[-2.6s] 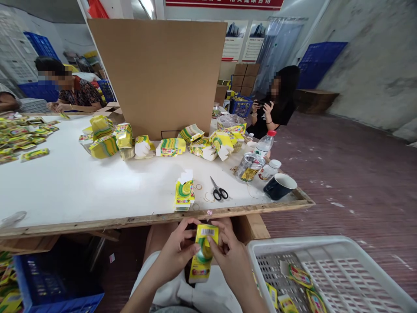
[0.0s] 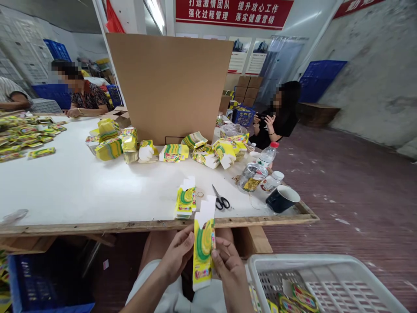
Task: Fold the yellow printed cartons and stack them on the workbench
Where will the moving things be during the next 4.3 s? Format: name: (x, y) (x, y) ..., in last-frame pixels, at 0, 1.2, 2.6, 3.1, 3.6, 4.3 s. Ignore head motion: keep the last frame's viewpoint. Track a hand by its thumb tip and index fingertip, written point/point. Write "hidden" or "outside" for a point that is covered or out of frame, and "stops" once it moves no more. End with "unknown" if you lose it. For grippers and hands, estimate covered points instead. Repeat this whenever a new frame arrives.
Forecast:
yellow printed carton: (204, 246) (209, 265) hidden hidden hidden hidden
yellow printed carton: (186, 198) (186, 198) (186, 198) (186, 196) (213, 242) (203, 252)
left hand: (194, 234)/(204, 224) (207, 262)/(204, 233) (205, 233)/(206, 208) (172, 211)/(182, 202) (198, 243)/(200, 220) (202, 242)/(209, 237)

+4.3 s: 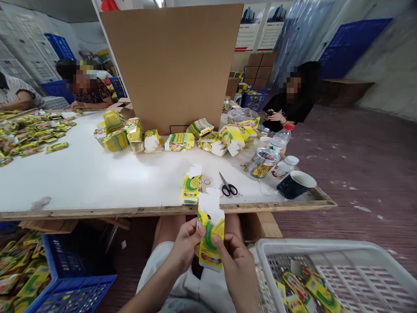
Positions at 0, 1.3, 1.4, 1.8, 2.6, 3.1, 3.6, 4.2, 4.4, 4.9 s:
yellow printed carton: (210, 235) (212, 252) (216, 257) (339, 278) hidden hidden hidden hidden hidden hidden
yellow printed carton: (192, 185) (192, 185) (192, 185) (192, 185) (209, 208) (196, 223) (204, 231) (206, 239) (207, 243) (211, 247)
left hand: (209, 226)/(215, 222) (212, 245)/(212, 224) (217, 251)/(216, 228) (197, 205)/(197, 187) (201, 244)/(211, 238) (192, 225)/(204, 217) (200, 230)/(199, 208) (204, 235)/(209, 222) (205, 237)/(210, 218) (211, 240)/(214, 220)
right hand: (214, 236)/(214, 240) (216, 237)/(218, 224) (220, 235)/(219, 226) (310, 260)/(314, 248) (220, 222)/(221, 219) (207, 231)/(207, 226) (211, 231)/(216, 211) (222, 228)/(218, 217) (214, 233)/(215, 218) (220, 228)/(217, 219)

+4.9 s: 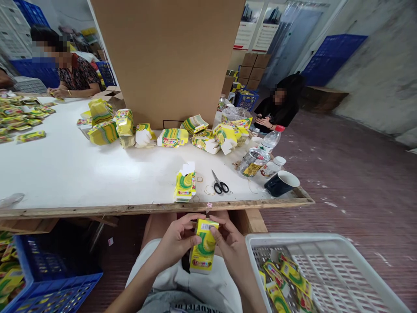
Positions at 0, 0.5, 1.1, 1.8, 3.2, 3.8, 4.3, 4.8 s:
yellow printed carton: (204, 246) (294, 278) hidden hidden hidden hidden hidden hidden
yellow printed carton: (186, 183) (186, 183) (213, 217) (200, 228) (207, 248) (294, 276) hidden hidden
yellow printed carton: hidden hidden (186, 182) (186, 182) (186, 182) (186, 184) (199, 222) (198, 226)
left hand: (204, 238)/(207, 219) (189, 202)/(191, 185) (198, 236)/(198, 213) (197, 220)/(204, 218) (208, 239)/(208, 220) (180, 202)/(188, 195) (190, 220)/(196, 206) (196, 218)/(201, 214)
right hand: (213, 226)/(210, 217) (286, 250)/(288, 242) (215, 226)/(214, 219) (204, 232)/(203, 238) (209, 229)/(209, 219) (237, 233)/(233, 231) (211, 230)/(210, 222) (205, 232)/(204, 237)

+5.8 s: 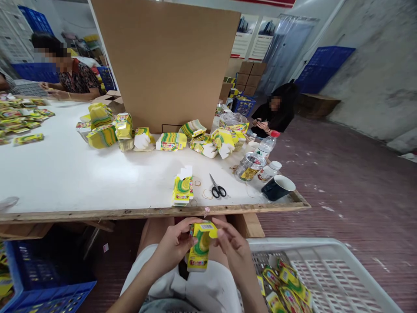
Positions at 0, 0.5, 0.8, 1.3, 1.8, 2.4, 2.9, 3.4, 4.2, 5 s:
yellow printed carton: (201, 245) (203, 253) (280, 268) hidden hidden hidden hidden hidden hidden hidden
yellow printed carton: (183, 187) (183, 187) (183, 187) (184, 192) (194, 228) (198, 230) (203, 255) (202, 245) (247, 250) hidden
yellow printed carton: hidden hidden hidden hidden (184, 186) (184, 186) (184, 186) (184, 186) (184, 186) (197, 225)
left hand: (200, 238)/(204, 226) (205, 247)/(207, 226) (191, 211)/(191, 193) (176, 212)/(185, 205) (186, 223)/(195, 212) (195, 225)/(194, 213) (200, 255)/(197, 234) (198, 241)/(201, 220) (203, 229)/(208, 210) (186, 226)/(190, 210)
right hand: (217, 228)/(213, 221) (207, 233)/(206, 223) (280, 250)/(285, 244) (210, 226)/(203, 224) (202, 236)/(202, 229) (201, 234)/(203, 238) (214, 234)/(210, 236) (214, 236)/(210, 223) (250, 243)/(246, 235) (211, 235)/(210, 228)

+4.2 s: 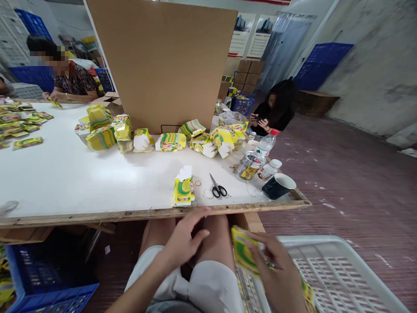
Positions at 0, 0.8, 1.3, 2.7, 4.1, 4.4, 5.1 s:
yellow printed carton: (184, 187) (198, 225) (196, 233) (206, 256) hidden hidden hidden
yellow printed carton: hidden (184, 186) (184, 186) (184, 186) (194, 231) (192, 233) (200, 246)
left hand: (204, 229)/(208, 210) (186, 227)/(190, 211) (194, 225)/(199, 220) (204, 246)/(205, 222) (184, 226)/(191, 213) (187, 237)/(198, 223) (197, 245)/(197, 221)
right hand: (250, 243)/(247, 235) (212, 236)/(210, 228) (203, 239)/(202, 244) (209, 236)/(209, 226) (202, 236)/(205, 228) (199, 237)/(199, 228) (209, 237)/(208, 223)

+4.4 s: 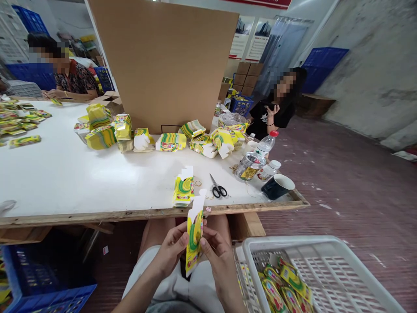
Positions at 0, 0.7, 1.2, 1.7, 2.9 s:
yellow printed carton: (195, 233) (203, 246) (204, 252) (202, 252) hidden
yellow printed carton: (184, 186) (184, 186) (184, 186) (184, 186) (217, 218)
left hand: (190, 237)/(200, 223) (200, 245)/(199, 221) (203, 249)/(206, 224) (203, 247)/(204, 222) (199, 255)/(209, 239)
right hand: (201, 237)/(201, 228) (211, 237)/(210, 223) (225, 233)/(217, 227) (207, 237)/(209, 225) (219, 228)/(214, 221)

